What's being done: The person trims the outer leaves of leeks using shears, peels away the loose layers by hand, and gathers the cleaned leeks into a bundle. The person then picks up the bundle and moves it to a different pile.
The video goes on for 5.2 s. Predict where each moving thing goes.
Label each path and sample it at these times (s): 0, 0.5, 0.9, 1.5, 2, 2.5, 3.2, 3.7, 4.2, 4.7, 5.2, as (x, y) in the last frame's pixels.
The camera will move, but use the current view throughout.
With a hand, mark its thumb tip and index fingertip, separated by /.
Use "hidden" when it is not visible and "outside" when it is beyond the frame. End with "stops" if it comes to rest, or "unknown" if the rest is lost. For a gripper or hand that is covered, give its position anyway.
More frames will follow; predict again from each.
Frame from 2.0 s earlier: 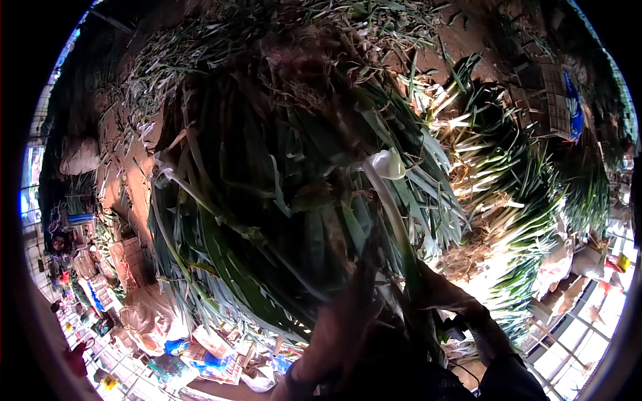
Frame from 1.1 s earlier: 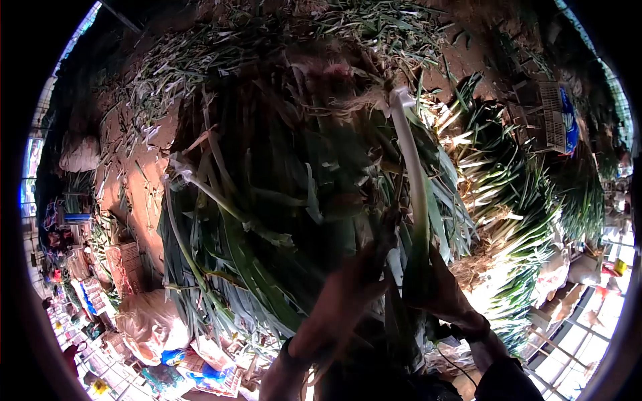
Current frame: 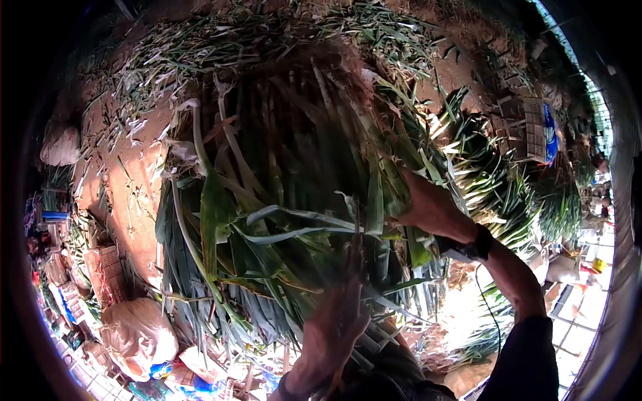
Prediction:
dark long-tipped trimming tool: (354, 259) (391, 261) (376, 209) (420, 305) (409, 249) (404, 197) (221, 248) (367, 249) (405, 278) (416, 307) (400, 219)
leek with loose white skin: (379, 160) (387, 209) (402, 221) (410, 212) (395, 242) (415, 252) (273, 243) (282, 215) stops
thick long leek: hidden hidden hidden hidden hidden hidden (398, 157) (390, 160) (431, 205) (430, 234) (426, 227)
left hand: (369, 318)/(347, 274) (398, 292)/(401, 269) (391, 228)/(380, 222) (421, 351)/(414, 321) (423, 272)/(405, 250) (420, 213)/(405, 208) (294, 331)/(260, 286) (382, 312)/(357, 270) (412, 336)/(398, 297) (419, 344)/(416, 315) (414, 238)/(400, 227)
right hand: (400, 216)/(402, 166) (414, 281)/(415, 250) (432, 288)/(435, 250) (454, 251)/(433, 247) (427, 298)/(418, 271) (456, 297)/(438, 283) (339, 289)/(341, 240) (392, 195)/(401, 155) (436, 241)/(443, 195) (429, 274)/(442, 230) (430, 270)/(437, 244)

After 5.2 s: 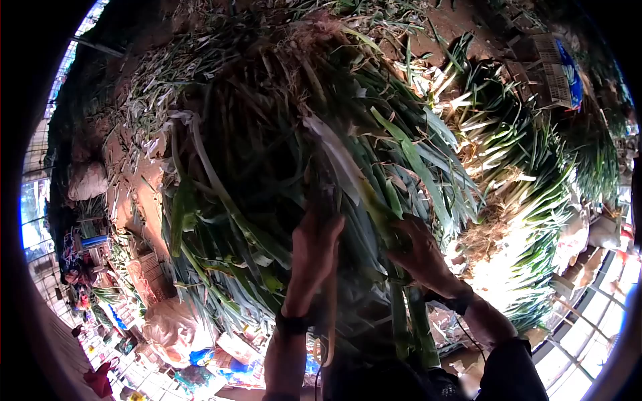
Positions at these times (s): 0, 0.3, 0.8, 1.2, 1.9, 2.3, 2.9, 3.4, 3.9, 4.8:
dark long-tipped trimming tool: (325, 195) (341, 231) (324, 203) (325, 236) (291, 255) (184, 258) (269, 238) (310, 275) (324, 261) (323, 228)
thick long leek: (371, 200) (371, 198) (373, 195) (384, 201) (360, 186) (224, 215) stops
slender leek: hidden hidden hidden hidden hidden hidden (311, 127) (344, 198) (361, 244) (387, 280)
left hand: (340, 218)/(334, 205) (358, 254)/(345, 227) (335, 239)/(323, 213) (343, 286)/(333, 252) (286, 297)/(287, 264) (203, 303)/(187, 258) (284, 286)/(268, 248) (318, 323)/(301, 283) (336, 285)/(323, 255) (330, 249)/(322, 228)
right hand: (388, 252)/(396, 220) (388, 250)/(393, 218) (384, 236)/(389, 213) (406, 236)/(405, 209) (347, 253)/(347, 209) (235, 233)/(236, 211) (308, 152)/(316, 138) (347, 227)/(359, 216) (369, 284)/(377, 271) (405, 323)/(405, 302)

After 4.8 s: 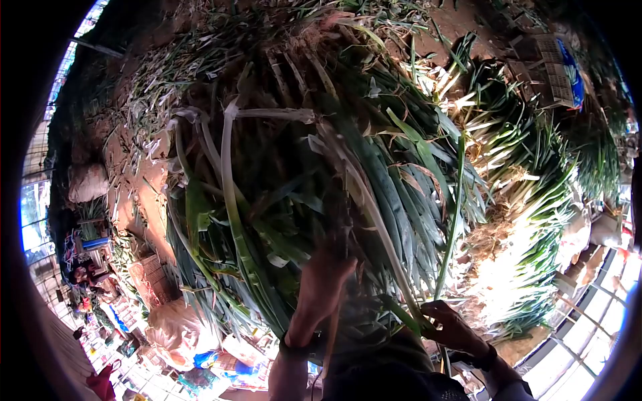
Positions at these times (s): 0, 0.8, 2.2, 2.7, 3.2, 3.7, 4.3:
dark long-tipped trimming tool: (342, 231) (230, 268) (361, 244) (368, 257) (356, 220) (395, 248) (355, 182)
slender leek: (401, 281) (288, 283) (294, 213) stops
long leek with narrow leaves: hidden hidden (373, 194) (383, 203) (407, 246) (423, 254) (422, 243)
left hand: (351, 252)/(340, 230) (250, 307)/(229, 269) (380, 284)/(362, 252) (384, 296)/(374, 263) (371, 247)/(361, 229) (406, 296)/(398, 268) (375, 205)/(372, 193)
right hand: (421, 323)/(420, 302) (301, 313)/(299, 287) (413, 269)/(411, 236) (424, 271)/(423, 239) (442, 308)/(439, 287) (446, 311)/(437, 295) (437, 317)/(432, 277)

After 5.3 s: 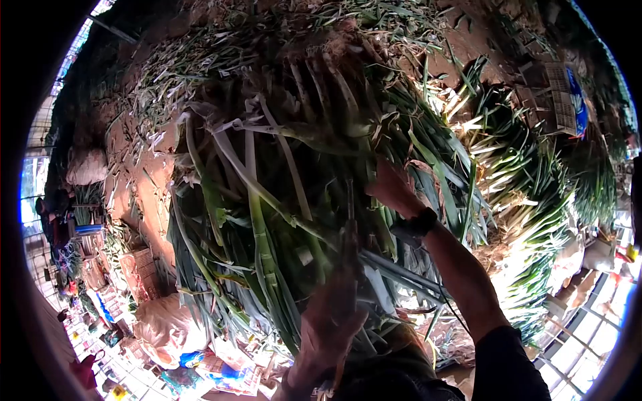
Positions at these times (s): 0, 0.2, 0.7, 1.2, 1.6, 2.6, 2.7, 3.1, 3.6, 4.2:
dark long-tipped trimming tool: (349, 246) (379, 260) (388, 252) (408, 297) (387, 211) (272, 304) (233, 312) (309, 246) (385, 262) (382, 217)
thick leek with pale stalk: (376, 150) (388, 186) (397, 229) (401, 232) (409, 256) (328, 244) (269, 243) (273, 199) stops
leek with curved white stalk: hidden hidden hidden hidden hidden hidden hidden (375, 141) (400, 184) (413, 233)
left hand: (361, 313)/(336, 267) (389, 313)/(375, 270) (401, 276)/(392, 256) (415, 338)/(406, 305) (398, 230)/(386, 220) (311, 374)/(291, 332) (282, 381)/(244, 332) (334, 312)/(301, 267) (392, 306)/(390, 276) (392, 232)/(382, 222)
right hand: (366, 188)/(374, 160) (396, 228)/(401, 195) (413, 287)/(422, 255) (420, 293)/(426, 263) (423, 315)/(431, 284) (368, 340)/(375, 301) (315, 336)/(319, 297) (368, 171)/(369, 150) (411, 221)/(410, 200) (430, 277)/(429, 249)

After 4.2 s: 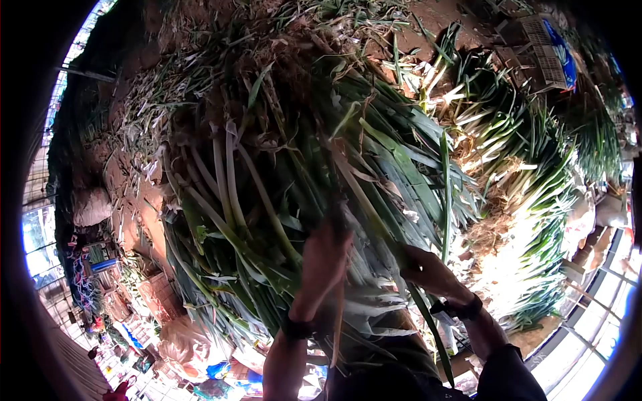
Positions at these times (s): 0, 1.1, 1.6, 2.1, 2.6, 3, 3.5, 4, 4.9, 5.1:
dark long-tipped trimming tool: (337, 216) (186, 281) (298, 221) (312, 243) (352, 259) (350, 236) (334, 215) (307, 231) (270, 249) (288, 244)
leek with curved white stalk: (379, 226) (270, 243) (265, 211) stops
stout leek: hidden hidden (326, 140) (341, 168) (375, 222) (390, 235) (389, 248) (387, 239) (218, 217) (218, 217)
left hand: (348, 230)/(340, 220) (213, 323)/(198, 278) (312, 250)/(300, 225) (324, 287)/(309, 253) (363, 296)/(356, 272) (360, 270)/(357, 260) (348, 234)/(341, 215) (326, 271)/(320, 243) (293, 310)/(260, 268) (308, 301)/(276, 259)
right hand: (401, 270)/(398, 240) (316, 313)/(298, 270) (319, 166)/(314, 146) (347, 205)/(346, 171) (388, 285)/(395, 238) (403, 296)/(403, 262) (405, 307)/(398, 286) (394, 316)/(394, 268) (341, 104)/(348, 85) (339, 113)/(346, 92)

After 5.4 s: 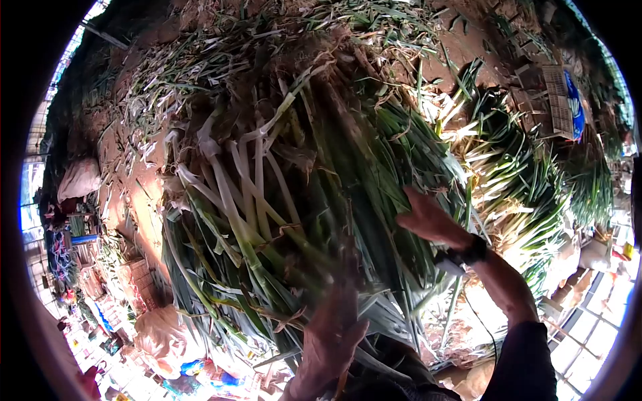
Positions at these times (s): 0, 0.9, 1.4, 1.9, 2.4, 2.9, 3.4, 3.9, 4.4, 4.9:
dark long-tipped trimming tool: (348, 269) (374, 237) (373, 294) (348, 315) (390, 301) (382, 258) (375, 259) (235, 331) (383, 305) (400, 314)
leek with long dark leaves: (383, 175) (392, 233) (389, 228) (389, 228) (391, 237) (401, 258) (409, 262) (239, 266) (244, 240) (244, 240)
left hand: (363, 322)/(336, 277) (390, 259)/(378, 240) (386, 329)/(374, 302) (365, 352)/(346, 323) (399, 338)/(397, 316) (392, 280)/(384, 262) (381, 287)/(373, 257) (279, 375)/(247, 338) (387, 354)/(375, 320) (402, 354)/(394, 325)
right hand: (397, 217)/(400, 191) (410, 300)/(419, 269) (402, 271)/(400, 257) (425, 235)/(414, 210) (402, 274)/(405, 254) (417, 304)/(419, 278) (419, 310)/(417, 282) (320, 292)/(329, 255) (421, 252)/(425, 227) (412, 266)/(413, 238)

